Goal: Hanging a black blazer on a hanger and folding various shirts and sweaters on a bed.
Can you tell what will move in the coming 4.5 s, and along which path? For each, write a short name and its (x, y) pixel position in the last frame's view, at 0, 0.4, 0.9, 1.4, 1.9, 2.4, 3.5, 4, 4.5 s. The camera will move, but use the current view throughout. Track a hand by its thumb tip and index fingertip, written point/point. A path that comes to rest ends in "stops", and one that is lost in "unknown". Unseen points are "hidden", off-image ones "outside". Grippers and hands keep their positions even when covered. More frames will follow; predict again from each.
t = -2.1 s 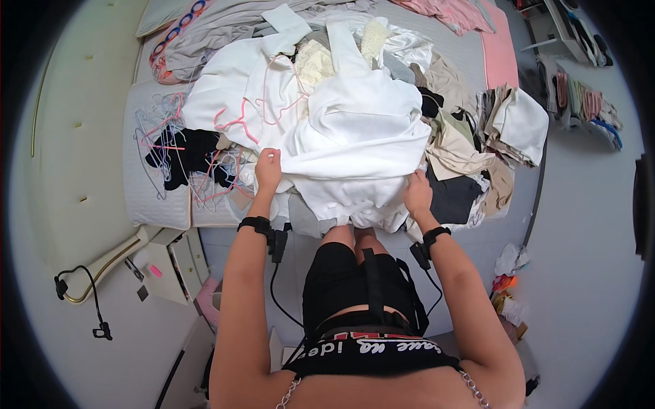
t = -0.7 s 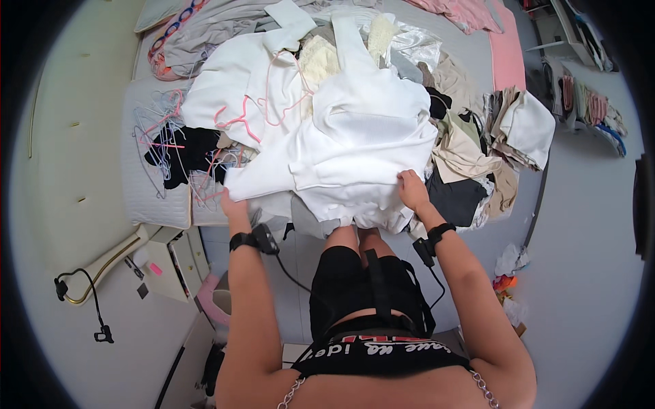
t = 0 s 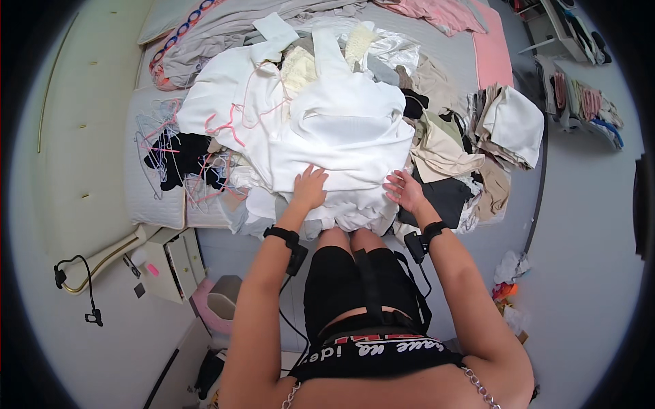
white sweatshirt: (343, 138) (349, 139) (345, 137) (347, 136) (352, 137) (343, 139) (349, 157) (350, 153) (343, 140)
left hand: (322, 194)/(324, 174) (364, 179)/(360, 176) (343, 172)/(341, 172) (341, 184)/(343, 186) (308, 176)/(309, 159) (290, 140)/(278, 126) (284, 156)/(292, 146) (302, 143)/(301, 133) (280, 170)/(273, 173)
right hand: (406, 171)/(393, 173) (367, 177)/(372, 167) (358, 171)/(360, 165) (355, 184)/(353, 181) (415, 171)/(416, 166) (396, 133)/(405, 115) (417, 144)/(414, 135) (411, 129)/(409, 122) (370, 160)/(362, 147)

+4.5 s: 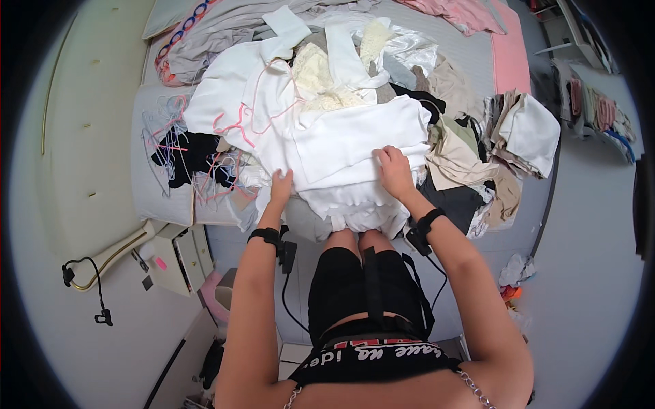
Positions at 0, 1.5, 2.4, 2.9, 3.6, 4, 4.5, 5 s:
white sweatshirt: (356, 143) (403, 150) (408, 161) (438, 236) (554, 256) (561, 204) (568, 155) (548, 140)
left hand: (291, 171)/(284, 173) (395, 179)/(395, 153) (384, 186)/(370, 176) (373, 236)/(377, 227) (476, 215)/(461, 213) (516, 174)/(515, 171) (521, 129)/(500, 118) (516, 147)/(522, 130)
right hand: (384, 166)/(377, 152) (437, 148)/(421, 153) (427, 141)/(426, 131) (480, 208)/(478, 194) (552, 245)/(554, 235) (567, 221)/(564, 212) (577, 165)/(574, 157) (537, 145)/(548, 125)

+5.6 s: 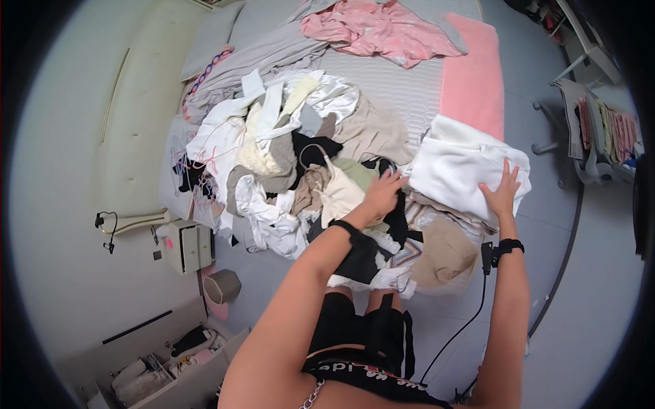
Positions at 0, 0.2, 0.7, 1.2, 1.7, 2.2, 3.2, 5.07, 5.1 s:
white long-sleeve top with black trim: (269, 217) (269, 217) (280, 223) (239, 245) (278, 342) (319, 383) (212, 296) (265, 199) (273, 200)
left hand: (393, 198)/(406, 177) (314, 218)/(316, 196) (276, 220)/(281, 203) (238, 228)/(251, 219) (284, 281)/(288, 262) (286, 277)/(298, 274) (135, 244)/(133, 240) (236, 204)/(237, 202) (238, 211)/(239, 211)
right hand: (481, 187)/(506, 161) (487, 195)/(508, 171) (391, 260)/(396, 247) (257, 231)/(261, 222) outside/(269, 398) outside (291, 288)/(288, 258) (318, 220)/(324, 216) (325, 231)/(333, 227)

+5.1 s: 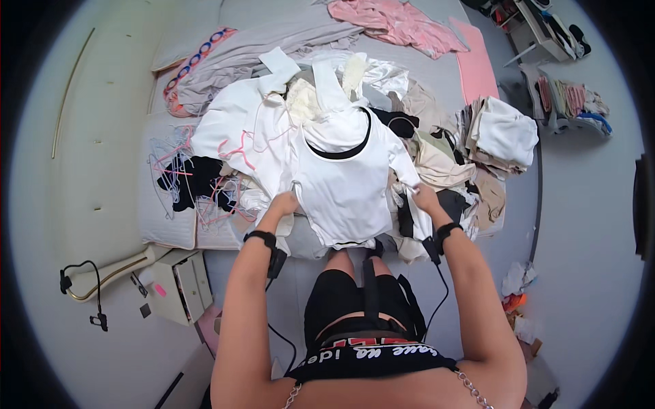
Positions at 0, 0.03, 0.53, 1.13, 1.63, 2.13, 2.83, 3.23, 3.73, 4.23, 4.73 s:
white long-sleeve top with black trim: (345, 184) (349, 185) (340, 187) (338, 183) (336, 182) (339, 176) (338, 176) (341, 172) (337, 169) (342, 188) (352, 220)
left hand: (298, 200)/(295, 199) (297, 210)/(293, 211) (271, 218)/(264, 207) (265, 237)/(258, 235) (231, 210)/(227, 213) (347, 207)/(341, 200) (289, 167)/(282, 171) (287, 161)/(286, 158) (290, 150)/(295, 147) (294, 214)/(295, 214) (322, 235)/(306, 224)
right hand: (413, 192)/(414, 188) (417, 203)/(419, 197) (423, 238)/(429, 235) (515, 156)/(517, 146) (335, 225)/(322, 224) (374, 226)/(376, 222) (348, 192)/(353, 190) (383, 179)/(385, 179) (374, 133)/(382, 119) (402, 190)/(400, 185) (384, 227)/(396, 221)

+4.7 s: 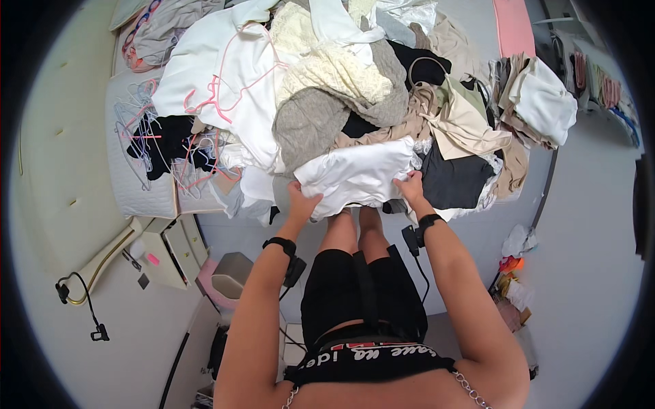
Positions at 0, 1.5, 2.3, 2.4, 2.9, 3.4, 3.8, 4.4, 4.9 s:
white long-sleeve top with black trim: (356, 177) (565, 128) (543, 97) (541, 97) (547, 98) stops
gray ribbed cardigan: (309, 123) (309, 123) (309, 123) (309, 123) (311, 122) (338, 144) (355, 154) (539, 307) (573, 140)
left hand: (319, 193)/(299, 180) (543, 109)/(538, 101) (471, 155)/(470, 149) (444, 154)/(445, 147) (333, 144)/(323, 136) (371, 173)/(369, 169) (330, 205)/(330, 182) (341, 229)/(359, 207) outside
right hand: (393, 182)/(408, 175) (599, 152)/(595, 143) (539, 105)/(554, 85) (536, 109)/(553, 88) (547, 115)/(557, 96) (417, 166)/(419, 143) (411, 163)/(408, 151) unknown

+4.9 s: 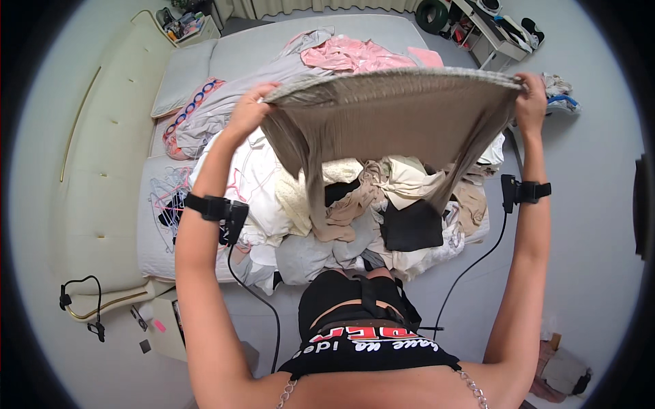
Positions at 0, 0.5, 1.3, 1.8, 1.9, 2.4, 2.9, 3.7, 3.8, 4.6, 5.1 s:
gray ribbed cardigan: (389, 121) (349, 173) (346, 194) (313, 183) (326, 189) (337, 199) (347, 220) (348, 212) (348, 207) (348, 205) (338, 213)
left hand: (272, 109)/(282, 95) (287, 205)/(290, 203) (325, 247)/(339, 233) (293, 235)/(293, 214) (316, 238)/(317, 224) (301, 230)/(282, 223) (294, 254)/(292, 250) (348, 226)/(350, 226) (362, 216)/(361, 214) (346, 226)/(343, 225) (280, 201)/(266, 203)
right hand: (522, 93)/(516, 76) (414, 231)/(408, 230) (311, 207)/(314, 188) (319, 155)/(315, 146) (360, 169)/(360, 165) (359, 226)/(364, 228) (391, 253)/(395, 250) (377, 212)/(376, 205) (372, 222)/(367, 215) (365, 176)/(358, 169) (413, 175)/(423, 172)

